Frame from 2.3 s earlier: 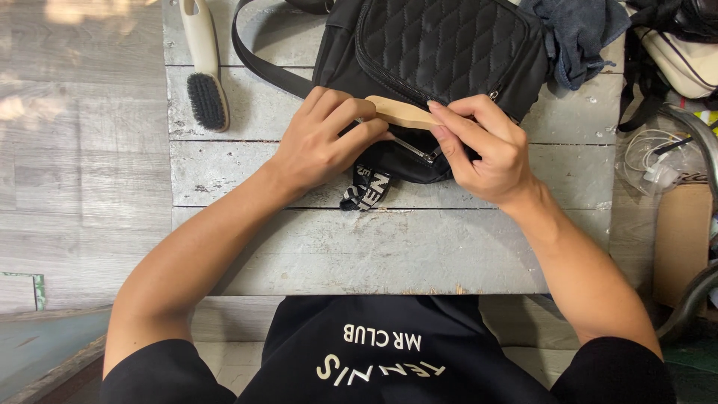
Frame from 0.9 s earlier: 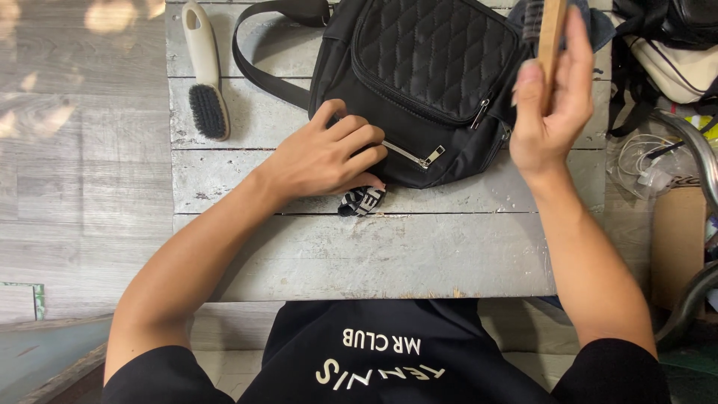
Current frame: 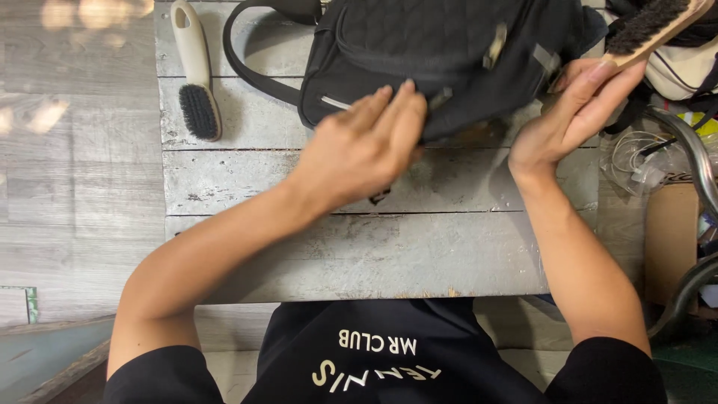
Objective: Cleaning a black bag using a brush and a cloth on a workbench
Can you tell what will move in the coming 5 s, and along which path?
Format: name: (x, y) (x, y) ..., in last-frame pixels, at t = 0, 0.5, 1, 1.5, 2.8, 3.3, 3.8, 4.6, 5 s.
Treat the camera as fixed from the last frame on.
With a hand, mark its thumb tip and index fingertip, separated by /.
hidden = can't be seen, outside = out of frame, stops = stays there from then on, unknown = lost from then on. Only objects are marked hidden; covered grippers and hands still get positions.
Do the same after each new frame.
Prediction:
black backpack: (432, 58) (355, 67) (386, 110) (380, 92) (375, 105) (381, 105) (381, 106) (390, 108) (395, 108)
wooden brush: (639, 39) (579, 39) (520, 48) (486, 62) (465, 69) (466, 74) (468, 69) (474, 66) (474, 63)
left hand: (429, 136)/(418, 103) (238, 15)/(274, 47) (311, 143)/(273, 193) (393, 127)/(401, 125) outside (309, 19)/(315, 2) (334, 20)/(303, 48) (349, 33)/(303, 36) (392, 241)/(379, 217)
right hand: (606, 70)/(637, 40) (559, 66)/(586, 26) (511, 70)/(526, 28) (481, 84)/(497, 39) (465, 83)/(469, 47) (468, 86)/(468, 48) (472, 83)/(473, 49) (476, 81)/(479, 46) (477, 78)/(480, 43)

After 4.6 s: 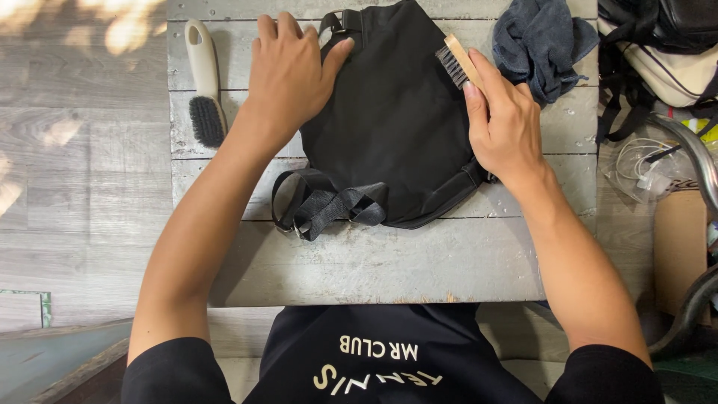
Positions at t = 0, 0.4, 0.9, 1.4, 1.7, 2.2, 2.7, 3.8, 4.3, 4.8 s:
black backpack: (389, 114) (391, 113) (390, 113) (397, 110) (397, 106) (400, 105) (400, 103) (403, 101) (412, 97) (414, 100)
wooden brush: (469, 73) (469, 70) (467, 70) (488, 63) (478, 66) (485, 60) (487, 58) (414, 52) (392, 84) (369, 120)
left hand: (349, 43)/(306, 48) (388, 241)/(377, 218) (349, 216)/(350, 130) (350, 210)/(304, 83) (334, 194)/(308, 64) (389, 179)/(341, 76) (360, 211)/(307, 80) (365, 204)/(312, 82) (359, 206)/(314, 80) (358, 208)/(317, 83)
right hand: (471, 87)/(473, 54) (472, 85)/(474, 51) (470, 86)/(473, 51) (490, 74)/(495, 45) (482, 80)/(486, 51) (487, 75)/(495, 43) (489, 73)/(497, 41) (418, 67)/(412, 34) (400, 102)/(386, 67) (380, 126)/(353, 107)

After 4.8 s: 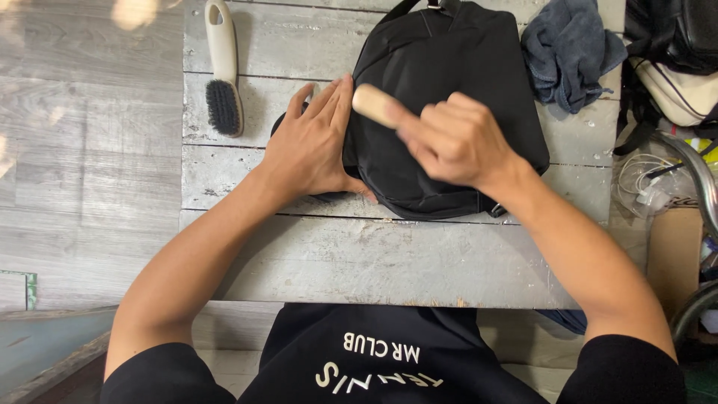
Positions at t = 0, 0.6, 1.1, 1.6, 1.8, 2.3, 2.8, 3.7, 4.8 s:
wooden brush: (399, 118) (402, 120) (421, 96) (418, 103) (407, 120) (413, 67) (386, 115) (431, 129) (411, 178)
left hand: (377, 207)/(347, 76) (370, 205)/(349, 75) (375, 194)/(348, 72) (374, 194)/(347, 70) (374, 194)/(349, 71) (375, 195)/(346, 67) (375, 192)/(342, 67) (376, 193)/(345, 69) (371, 187)/(344, 62)
right hand: (409, 126)/(385, 103) (409, 124)/(389, 104) (428, 104)/(416, 80) (428, 111)/(414, 84) (415, 121)/(396, 104) (415, 83)/(410, 52) (393, 120)/(374, 100) (437, 136)/(425, 116) (419, 178)/(399, 162)

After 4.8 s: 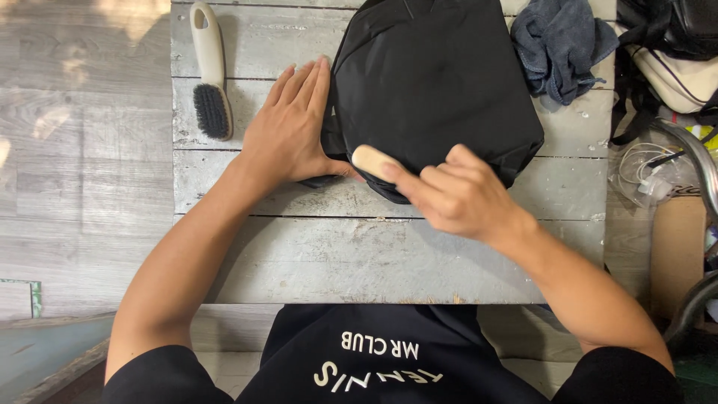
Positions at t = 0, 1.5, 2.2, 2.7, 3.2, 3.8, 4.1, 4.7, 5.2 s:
wooden brush: (398, 176) (446, 123) (478, 98) (447, 137) (460, 144) (404, 187) (404, 187) (434, 154) (410, 182)
right hand: (408, 176)/(385, 161) (456, 134)/(437, 110) (487, 111)/(478, 83) (454, 142)/(421, 111) (475, 155)/(449, 127) (421, 192)/(393, 171) (420, 190)/(393, 174) (445, 163)/(424, 139) (420, 187)/(399, 168)

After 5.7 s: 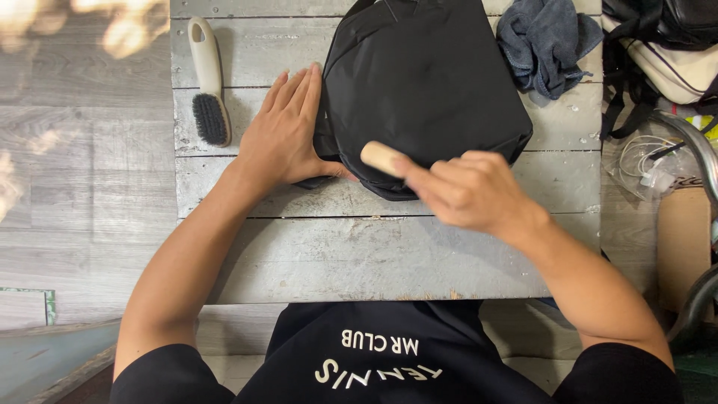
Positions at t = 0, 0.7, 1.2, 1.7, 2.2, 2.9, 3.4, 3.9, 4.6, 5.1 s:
wooden brush: (405, 169) (441, 120) (451, 108) (435, 122) (435, 122) (460, 103) (457, 99) (477, 37) (369, 86) (367, 93)
right hand: (415, 174)/(394, 157) (444, 132)/(432, 94) (456, 126)/(444, 91) (444, 138)/(429, 112) (444, 139)/(429, 114) (464, 119)/(451, 85) (465, 111)/(450, 86) (488, 55)/(469, 4) (374, 98)/(356, 73) (370, 104)/(346, 58)

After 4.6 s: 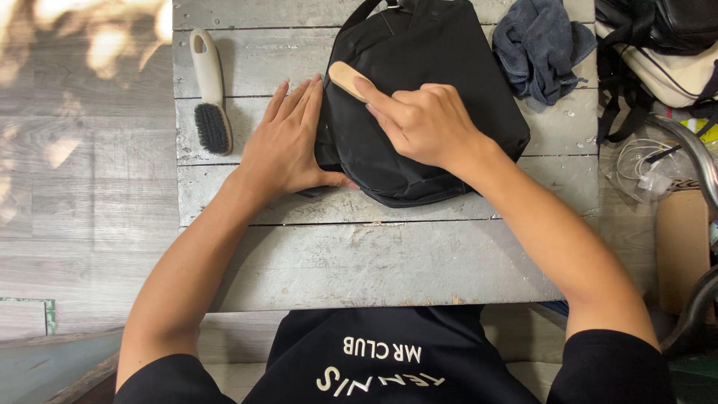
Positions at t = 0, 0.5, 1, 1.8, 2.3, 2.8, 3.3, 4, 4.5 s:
black backpack: (424, 99) (424, 99) (413, 101) (418, 100) (424, 98) (423, 100) (423, 100) (391, 98) (399, 98)
wooden brush: (369, 94) (367, 101) (438, 68) (449, 105) (388, 134) (418, 134) (402, 158) (488, 74) (459, 99)
left hand: (356, 195)/(321, 81) (355, 194)/(321, 82) (356, 193)/(321, 79) (356, 194)/(321, 79) (357, 193)/(322, 79) (357, 193)/(324, 80) (358, 190)/(328, 74) (361, 192)/(297, 161) (379, 183)/(311, 82)
right hand: (374, 106)/(356, 82) (370, 112)/(346, 67) (440, 86)/(427, 33) (447, 120)/(439, 76) (394, 145)/(374, 115) (423, 148)/(409, 118) (412, 164)/(389, 138) (490, 95)/(491, 60) (463, 103)/(453, 68)

